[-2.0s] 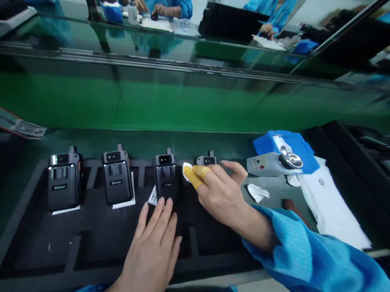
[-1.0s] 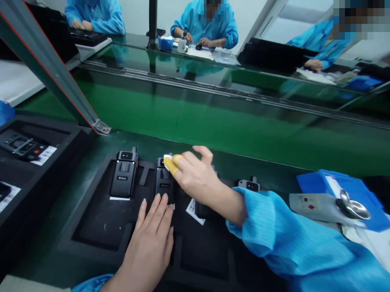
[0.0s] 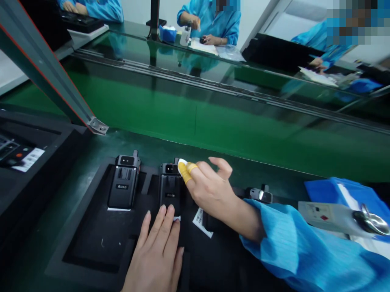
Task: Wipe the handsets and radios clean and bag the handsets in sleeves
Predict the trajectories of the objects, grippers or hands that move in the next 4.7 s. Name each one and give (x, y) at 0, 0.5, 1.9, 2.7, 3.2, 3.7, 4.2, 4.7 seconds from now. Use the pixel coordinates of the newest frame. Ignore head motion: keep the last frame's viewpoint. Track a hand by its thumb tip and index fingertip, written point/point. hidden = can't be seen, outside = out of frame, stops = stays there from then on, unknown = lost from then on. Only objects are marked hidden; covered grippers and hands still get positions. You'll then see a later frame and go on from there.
small white wipe: (182, 165) (178, 168) (172, 198) (118, 159) (117, 155) (139, 159) (121, 160) (121, 153)
left hand: (177, 243)/(181, 221) (180, 242)/(182, 221) (170, 261)/(179, 259) (126, 225)/(130, 207) (127, 223)/(132, 210) stops
right hand: (193, 172)/(192, 183) (186, 175)/(184, 181) (185, 206)/(182, 211) (122, 164)/(127, 167) (120, 161)/(129, 169) (145, 163)/(148, 173) (125, 167)/(128, 169) (128, 157)/(130, 161)

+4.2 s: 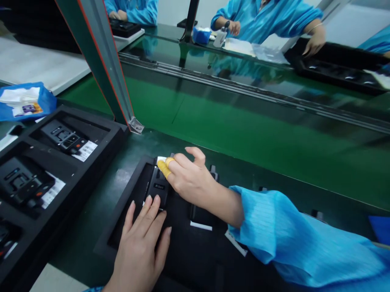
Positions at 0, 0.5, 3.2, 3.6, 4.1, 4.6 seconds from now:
small white wipe: (161, 161) (162, 155) outside (388, 262) (341, 242) (363, 244)
left hand: (163, 227)/(168, 213) (163, 225)/(167, 213) outside outside outside outside
right hand: (166, 169)/(165, 170) (170, 160)/(169, 164) outside outside (370, 266)/(340, 258) outside/(359, 262)

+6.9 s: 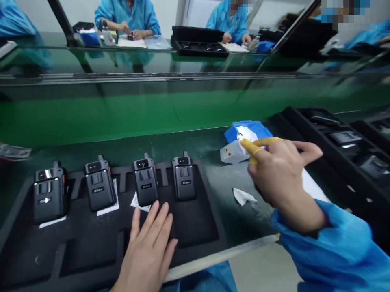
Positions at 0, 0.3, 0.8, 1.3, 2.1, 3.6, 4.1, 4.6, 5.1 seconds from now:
small white wipe: (243, 144) (187, 181) (193, 180) (166, 162) (136, 165) (146, 181) (155, 171) (98, 157) (95, 168)
left hand: (171, 234)/(176, 216) (200, 238)/(192, 210) (198, 238)/(190, 210) (162, 232)/(160, 209) (164, 233)/(161, 209) (162, 231)/(160, 210) (156, 235)/(155, 213) (115, 228)/(114, 207) (118, 230)/(115, 207)
right hand: (253, 155)/(244, 160) (197, 189)/(191, 190) (206, 188)/(199, 193) (180, 168)/(174, 173) (146, 168)/(144, 172) (157, 183)/(155, 186) (167, 176)/(166, 184) (101, 163)/(106, 166) (101, 172)/(102, 174)

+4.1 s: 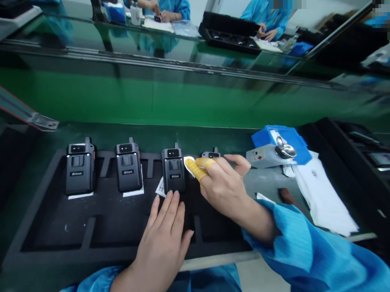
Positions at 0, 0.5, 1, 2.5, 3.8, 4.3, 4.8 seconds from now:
small white wipe: (189, 163) (132, 139) (126, 150) (138, 143) (79, 150) (72, 149) (86, 138)
left hand: (187, 226)/(184, 205) (143, 212)/(142, 192) (144, 215)/(143, 192) (144, 213)/(143, 193) (93, 208)/(87, 190) stops
right hand: (203, 170)/(199, 178) (136, 145)/(138, 149) (133, 154)/(132, 157) (143, 150)/(145, 157) (85, 152)/(93, 157) (79, 154)/(89, 158) (90, 141)/(100, 150)

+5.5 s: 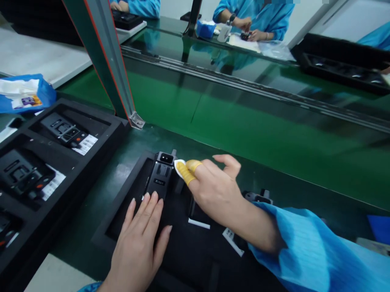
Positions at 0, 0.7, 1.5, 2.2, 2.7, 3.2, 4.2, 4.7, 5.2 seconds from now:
small white wipe: (179, 165) (188, 174) (173, 156) (245, 217) (317, 259) outside outside stops
black handheld radio: (160, 178) (160, 178) (160, 178) (160, 178) (162, 176) (157, 174) (148, 159) (147, 155) (149, 156)
black handheld radio: (333, 254) (333, 254) (333, 254) (333, 254) (333, 254) (333, 254) (328, 263) (354, 261) (325, 250)
left hand: (162, 224)/(164, 202) (163, 225)/(163, 202) (164, 224)/(165, 203) (163, 219)/(157, 191) (166, 196)/(157, 174) (171, 196)/(153, 174) (150, 168)/(163, 167) (139, 167)/(157, 164) (146, 190)/(147, 175)
right hand: (191, 173)/(188, 182) (201, 180)/(197, 189) (185, 160)/(182, 166) (286, 238)/(270, 247) unknown

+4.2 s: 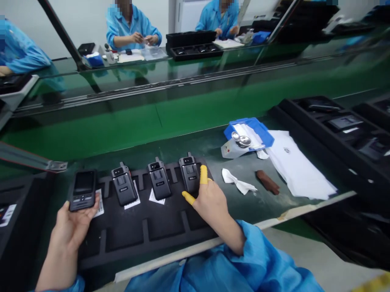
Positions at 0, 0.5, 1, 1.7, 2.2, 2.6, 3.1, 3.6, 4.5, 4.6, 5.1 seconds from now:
small white wipe: (229, 176) (229, 176) (229, 176) (229, 176) (229, 176) (229, 176) (229, 176) (258, 155) (188, 175) (190, 179) (195, 183)
black handheld radio: (83, 190) (86, 186) (87, 186) (93, 185) stops
black handheld radio: (124, 185) (124, 185) (124, 185) (119, 188) (123, 177) (118, 179) (126, 180) stops
black handheld radio: (159, 180) (159, 180) (159, 180) (163, 177) (151, 174) (156, 172) (159, 174) stops
left hand: (72, 197)/(85, 189) (67, 201)/(86, 189) (77, 212)/(76, 202) (129, 197)/(104, 186) (117, 186)/(126, 181) (112, 195)/(123, 187) (140, 210)/(137, 204) (198, 213)/(193, 200) (208, 214)/(204, 197) stops
right hand: (188, 188)/(202, 166) (199, 172)/(190, 176) (200, 190)/(203, 174) (163, 196)/(172, 173) (158, 179)/(154, 184) (166, 185)/(154, 193) (204, 201)/(194, 195) (272, 164)/(260, 159) (196, 176)/(189, 177) (198, 177)/(190, 178) (209, 185)/(198, 187)

